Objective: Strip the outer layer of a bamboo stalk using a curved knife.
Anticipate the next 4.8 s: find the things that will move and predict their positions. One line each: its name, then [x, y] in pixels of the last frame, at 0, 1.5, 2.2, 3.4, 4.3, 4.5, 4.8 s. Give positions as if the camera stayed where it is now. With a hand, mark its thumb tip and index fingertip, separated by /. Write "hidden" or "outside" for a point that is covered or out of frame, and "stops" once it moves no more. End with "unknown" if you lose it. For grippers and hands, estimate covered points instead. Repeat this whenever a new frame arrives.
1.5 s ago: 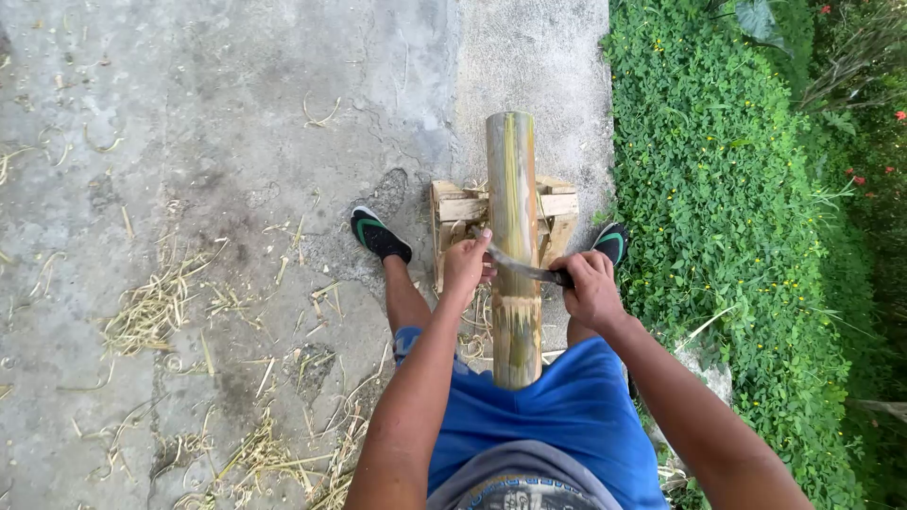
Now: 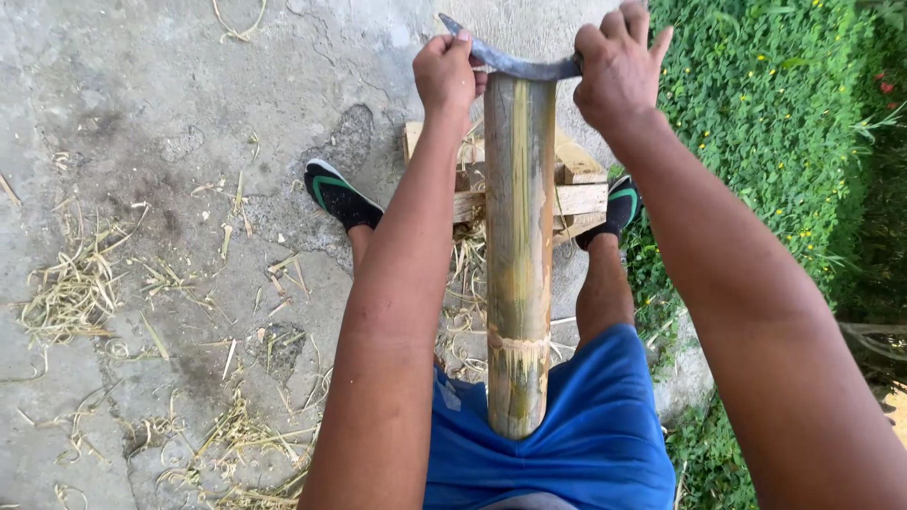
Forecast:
curved knife with black handle: [524, 68] [523, 101] [530, 52] [517, 127] [524, 46] [512, 105] [514, 104]
left hand: [463, 32]/[474, 49] [466, 68]/[474, 86] [473, 15]/[476, 37] [465, 95]/[470, 111] [466, 2]/[476, 22] [462, 76]/[470, 93] [462, 80]/[471, 95]
right hand: [592, 64]/[586, 57] [579, 84]/[580, 88] [585, 66]/[579, 47] [573, 117]/[569, 115] [581, 56]/[572, 54] [577, 90]/[574, 93] [585, 87]/[579, 88]

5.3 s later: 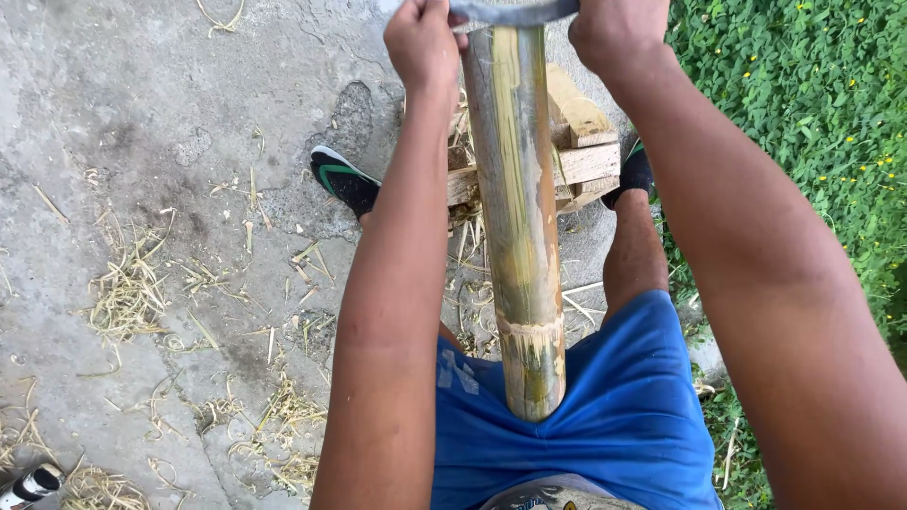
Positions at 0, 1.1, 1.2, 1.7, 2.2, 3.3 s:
curved knife with black handle: [510, 16] [507, 51] [505, 81] [505, 92] [517, 23] [532, 12]
left hand: outside/[455, 12] [434, 17]/[449, 37] [439, 50]/[451, 67] [442, 63]/[454, 80] outside/[452, 3] outside
right hand: [591, 17]/[591, 11] [580, 30]/[574, 40] [575, 50]/[574, 62] [574, 62]/[571, 73] [586, 35]/[579, 28] [582, 28]/[579, 20]

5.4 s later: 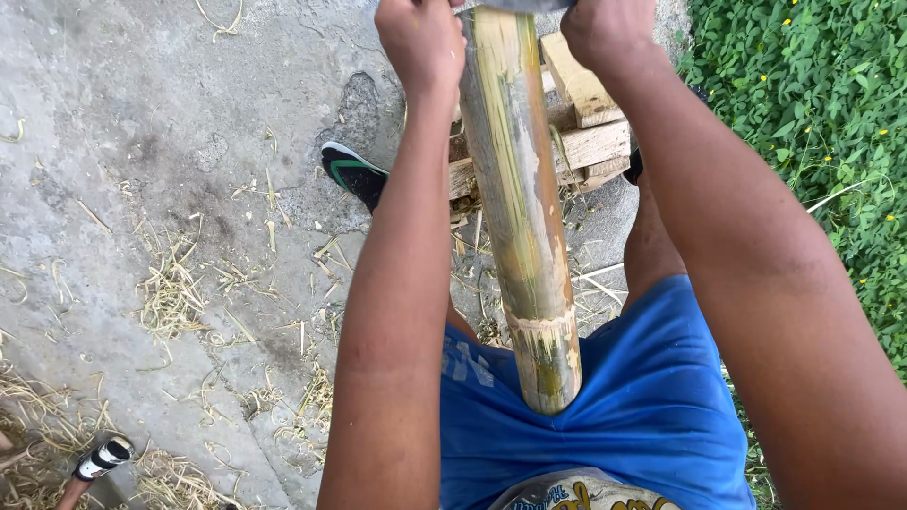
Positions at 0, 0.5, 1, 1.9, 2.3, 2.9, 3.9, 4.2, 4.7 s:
curved knife with black handle: [513, 4] [507, 82] [506, 10] [520, 19] outside [527, 39] [530, 90] [527, 65] outside
left hand: outside/[453, 2] [441, 64]/[450, 84] outside/[446, 9] [448, 7]/[462, 27] outside/[463, 0] [455, 19]/[467, 35] [464, 76]/[473, 90] [458, 56]/[471, 69] outside
right hand: outside/[585, 4] [591, 45]/[580, 53] outside outside unknown

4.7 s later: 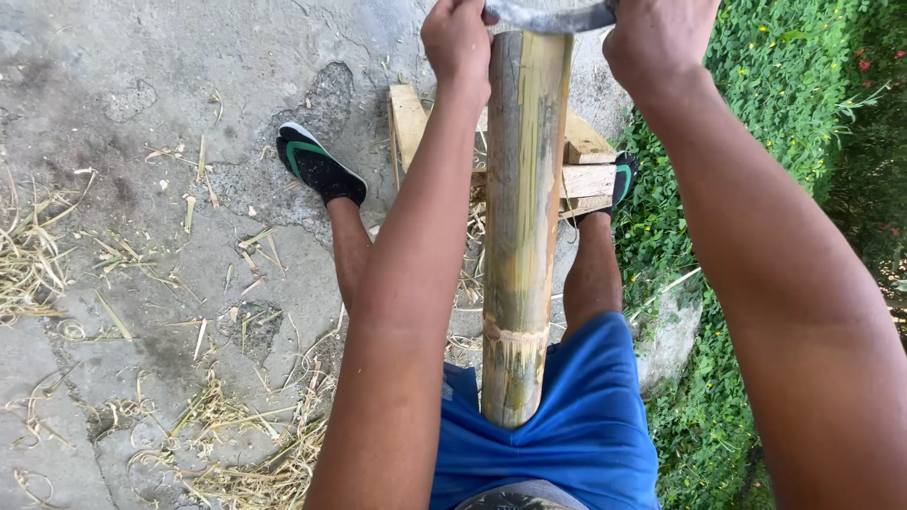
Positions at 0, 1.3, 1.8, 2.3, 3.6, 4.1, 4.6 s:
curved knife with black handle: [548, 23] [558, 12] [536, 84] [552, 19] [533, 39] [525, 52] [525, 101]
left hand: outside/[487, 9] outside [474, 51]/[484, 71] outside/[488, 11] [473, 38]/[465, 41] [476, 57]/[470, 54] [479, 105]/[468, 112]

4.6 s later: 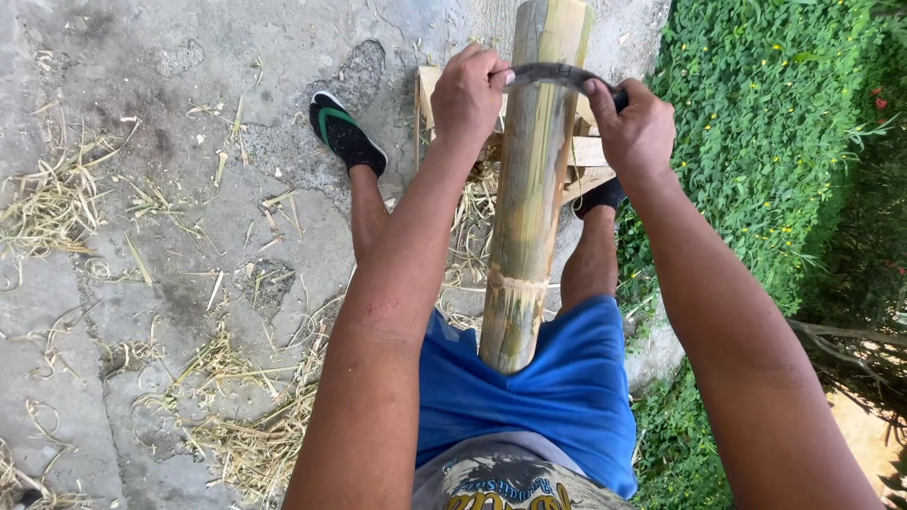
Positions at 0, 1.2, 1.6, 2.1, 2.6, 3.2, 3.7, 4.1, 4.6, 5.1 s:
curved knife with black handle: [553, 72] [541, 233] [535, 271] [550, 107] [625, 43] [546, 153] [530, 257] [555, 94] [553, 51] [539, 179]
left hand: [511, 73]/[500, 78] [498, 232]/[491, 233] [493, 281]/[488, 278] [506, 103]/[501, 102] [495, 18]/[485, 31] [499, 149]/[494, 149] [488, 251]/[485, 248] [511, 84]/[508, 80] [509, 41]/[502, 41] [494, 170]/[487, 172]
right hand: [589, 84]/[612, 115] [567, 245]/[591, 252] [560, 283]/[580, 294] [584, 117]/[605, 146] [596, 32]/[612, 43] [573, 165]/[597, 187] [559, 266]/[575, 272] [587, 116]/[592, 130] [587, 65]/[608, 84] [565, 187]/[585, 202]

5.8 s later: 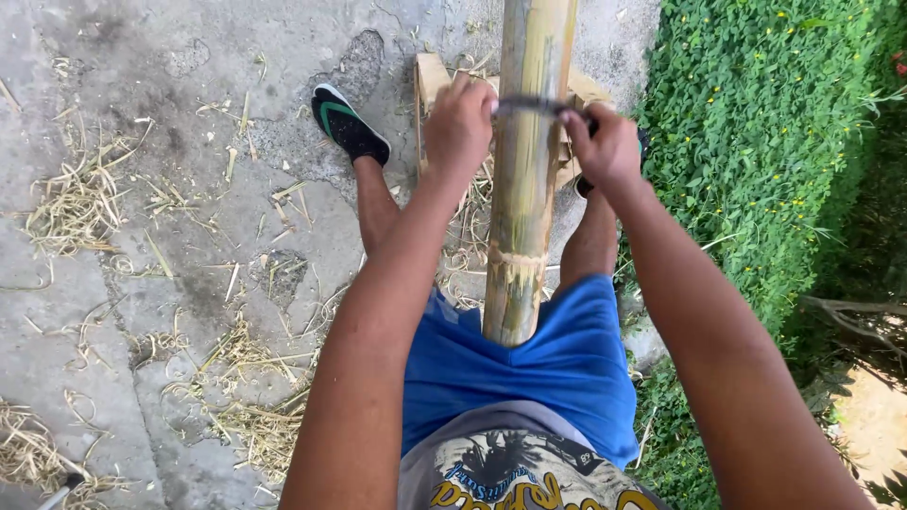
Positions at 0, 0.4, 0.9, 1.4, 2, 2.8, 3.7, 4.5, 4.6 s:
curved knife with black handle: [534, 103] outside [537, 121] [530, 245] [543, 12] [541, 132] [540, 70] [550, 58] [548, 76]
left hand: [493, 100]/[489, 101] outside [491, 118]/[486, 121] [492, 249]/[490, 250] [497, 1]/[493, 4] [497, 132]/[490, 131] [497, 62]/[493, 65] [503, 57]/[502, 53] [505, 73]/[504, 68]
right hand: [566, 114]/[578, 131] [574, 12]/[596, 32] [561, 131]/[581, 148] [560, 253]/[569, 258] [573, 23]/[589, 46] [565, 142]/[581, 156] [568, 83]/[579, 101] [576, 74]/[582, 91] [572, 91]/[583, 107]

